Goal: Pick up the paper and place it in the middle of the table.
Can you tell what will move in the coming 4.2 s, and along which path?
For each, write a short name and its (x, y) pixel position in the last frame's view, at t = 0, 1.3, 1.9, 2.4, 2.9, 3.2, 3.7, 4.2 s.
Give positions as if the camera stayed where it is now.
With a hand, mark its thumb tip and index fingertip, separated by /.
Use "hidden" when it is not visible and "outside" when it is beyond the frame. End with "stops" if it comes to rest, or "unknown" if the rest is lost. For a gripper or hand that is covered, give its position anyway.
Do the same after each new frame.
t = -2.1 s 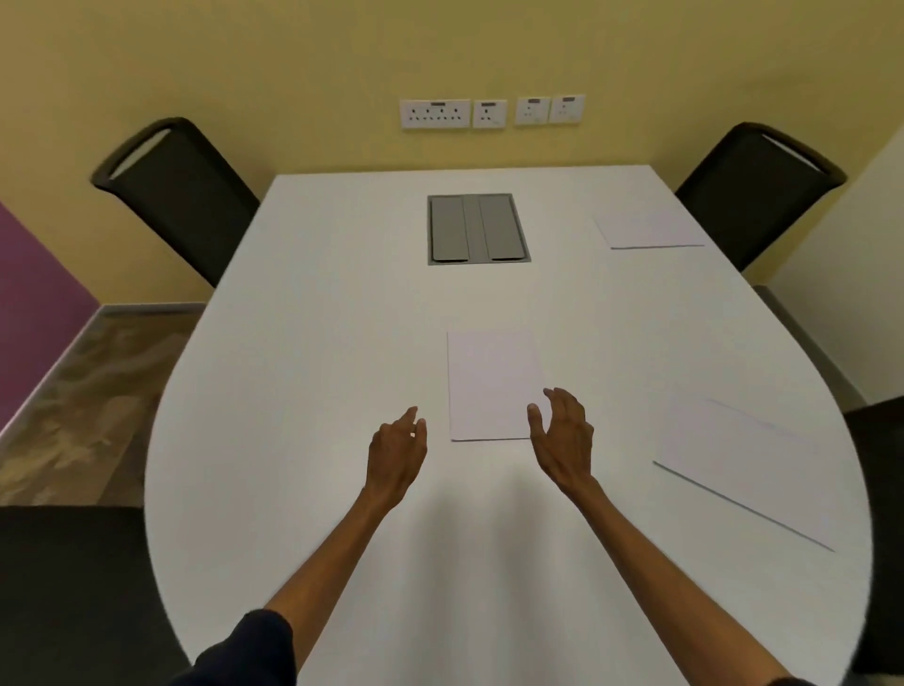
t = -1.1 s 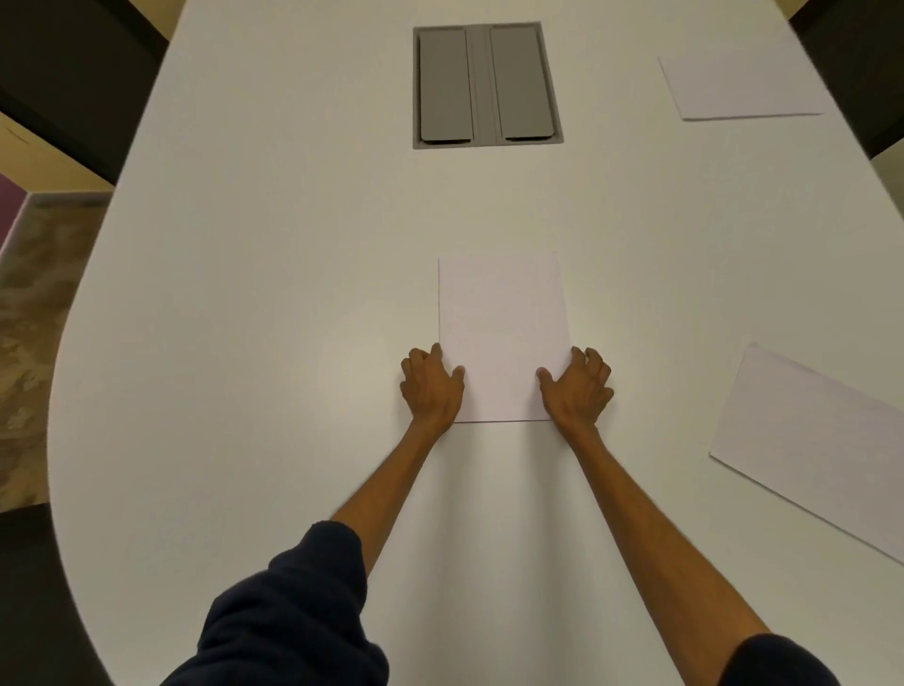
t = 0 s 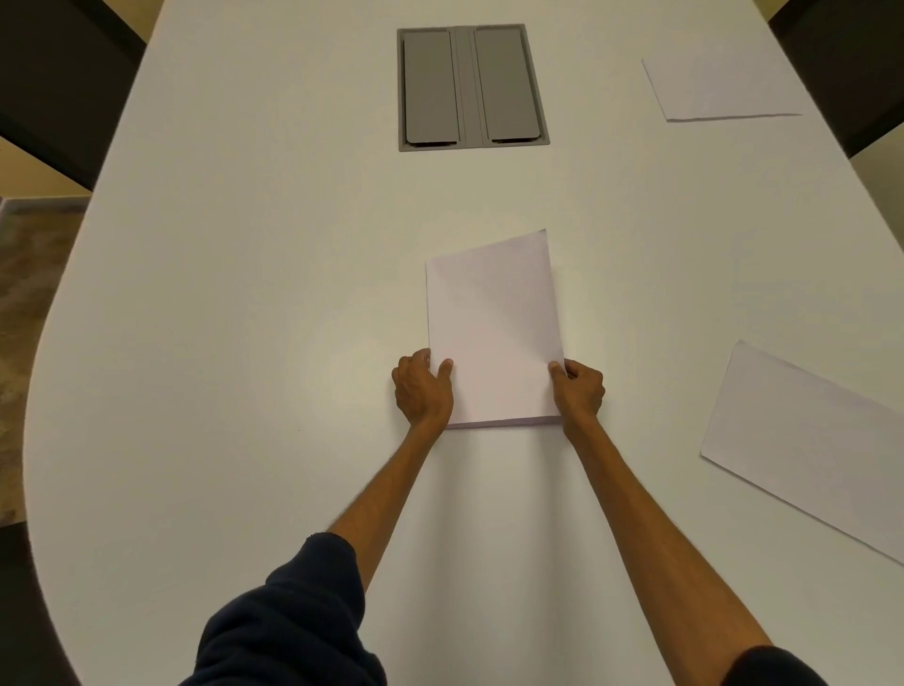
white paper sheet: (494, 334) (402, 331) outside hidden hidden hidden outside outside
left hand: (446, 360)/(427, 353) (296, 394)/(308, 396) outside unknown
right hand: (555, 369)/(557, 386) (504, 380)/(502, 381) (171, 642)/(187, 606) outside unknown

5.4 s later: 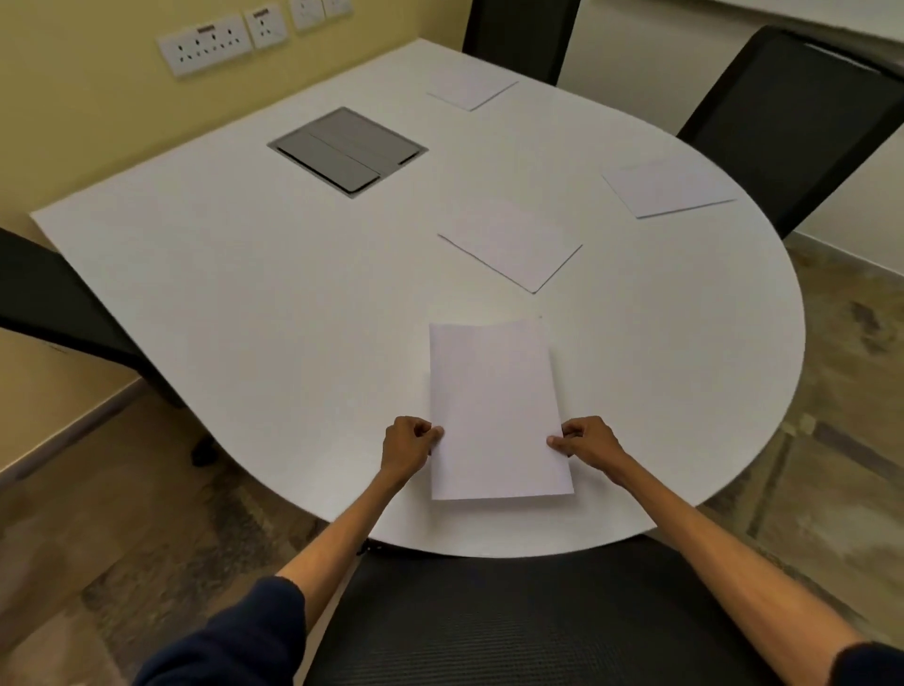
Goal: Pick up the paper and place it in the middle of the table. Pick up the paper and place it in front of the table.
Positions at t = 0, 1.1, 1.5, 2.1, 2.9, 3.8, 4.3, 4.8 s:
white paper sheet: (496, 409) (497, 430) stops
left hand: (438, 431)/(431, 452) (462, 450)/(435, 400) (463, 464)/(440, 399) (479, 446)/(438, 383) (669, 344)/(587, 256) (836, 267)/(760, 223) (733, 197)/(669, 182) (622, 224)/(579, 227)
right hand: (549, 442)/(566, 453) (533, 458)/(563, 430) (526, 475)/(542, 417) (532, 447)/(553, 414) (781, 325)/(785, 298) outside (814, 192)/(809, 172) (684, 182)/(674, 169)

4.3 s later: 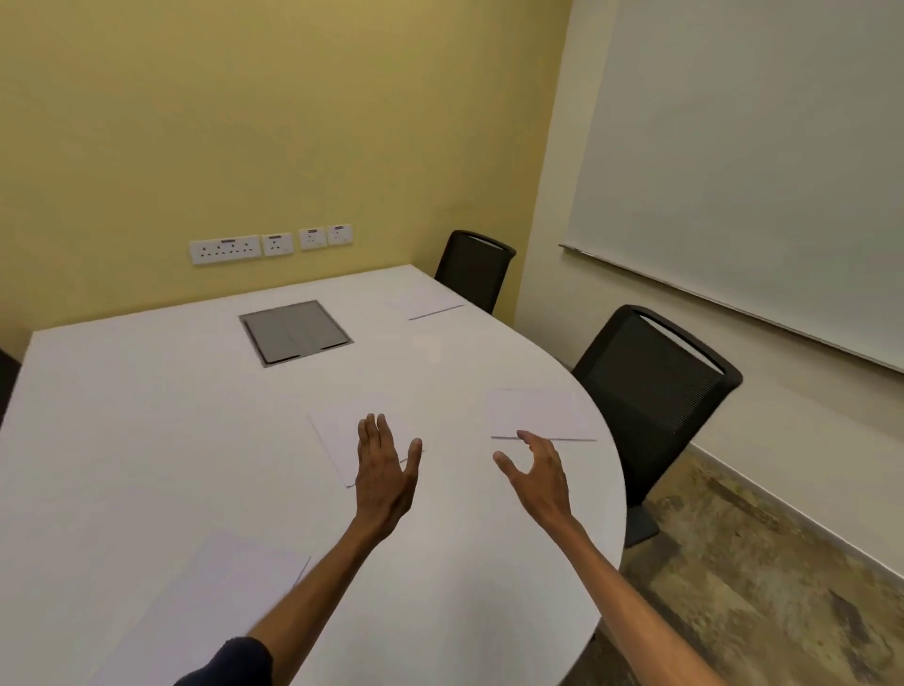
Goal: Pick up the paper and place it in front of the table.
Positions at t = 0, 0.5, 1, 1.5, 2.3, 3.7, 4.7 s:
white paper sheet: (347, 437) (347, 437) (347, 437) (347, 437) (370, 426) outside hidden
left hand: (415, 440)/(375, 415) (383, 441)/(347, 435) (358, 458)/(345, 453) (353, 452)/(333, 457) (350, 447)/(347, 453) outside unknown
right hand: (499, 453)/(518, 434) (457, 416)/(466, 403) (423, 422)/(428, 413) (406, 424)/(416, 418) (408, 425)/(409, 432) (136, 585)/(129, 587) unknown

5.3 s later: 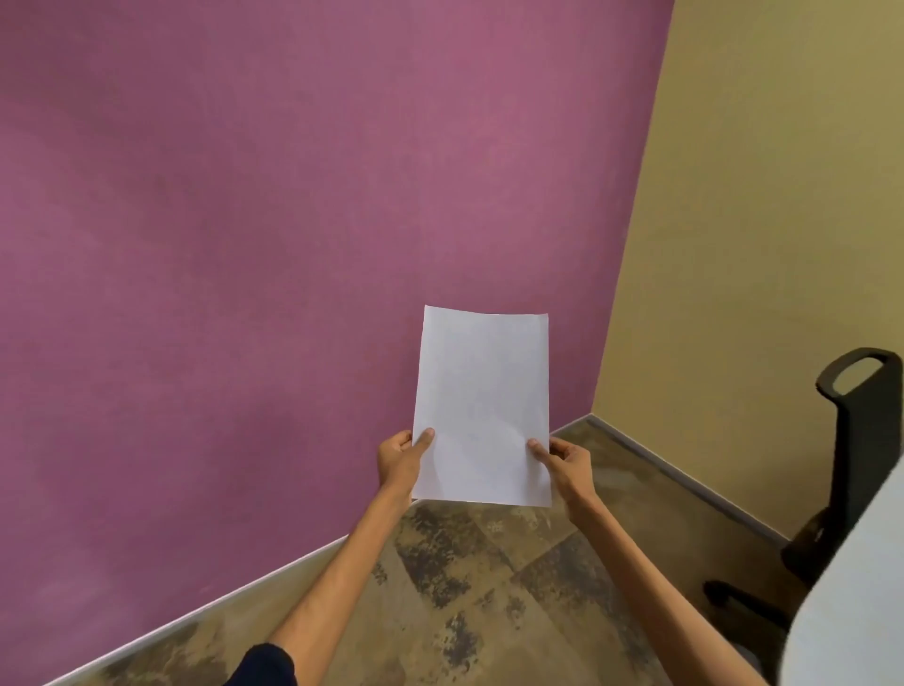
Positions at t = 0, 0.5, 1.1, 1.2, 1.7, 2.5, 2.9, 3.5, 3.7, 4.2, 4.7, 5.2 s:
white paper sheet: (483, 407) (543, 330) (626, 311) (643, 306) (728, 295) (883, 300) outside outside outside outside outside outside
left hand: (433, 433)/(432, 442) (505, 346)/(505, 350) (592, 322)/(589, 326) (610, 316)/(609, 321) (694, 303)/(678, 306) (837, 304)/(832, 308) outside outside outside outside outside outside
right hand: (531, 443)/(530, 459) (572, 359)/(570, 363) (649, 334)/(647, 336) (667, 329)/(665, 331) (749, 318)/(746, 322) (882, 325)/(880, 327) outside outside outside outside outside outside

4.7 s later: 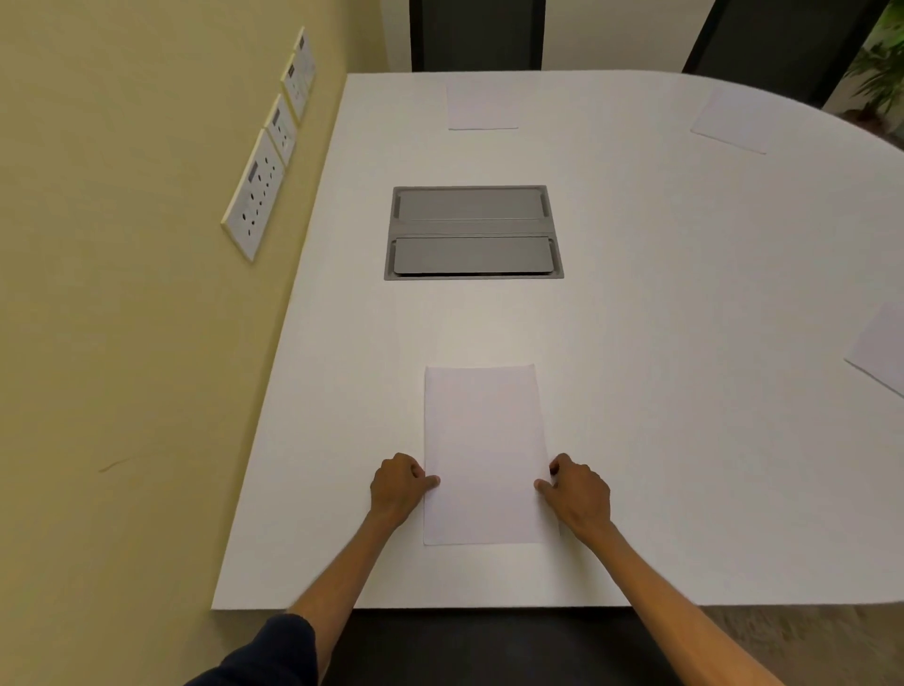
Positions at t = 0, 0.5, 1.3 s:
left hand: (437, 479)/(419, 483) (454, 509)/(439, 436) (451, 511)/(440, 437)
right hand: (541, 480)/(556, 475) (527, 498)/(543, 446) (527, 501)/(545, 448)

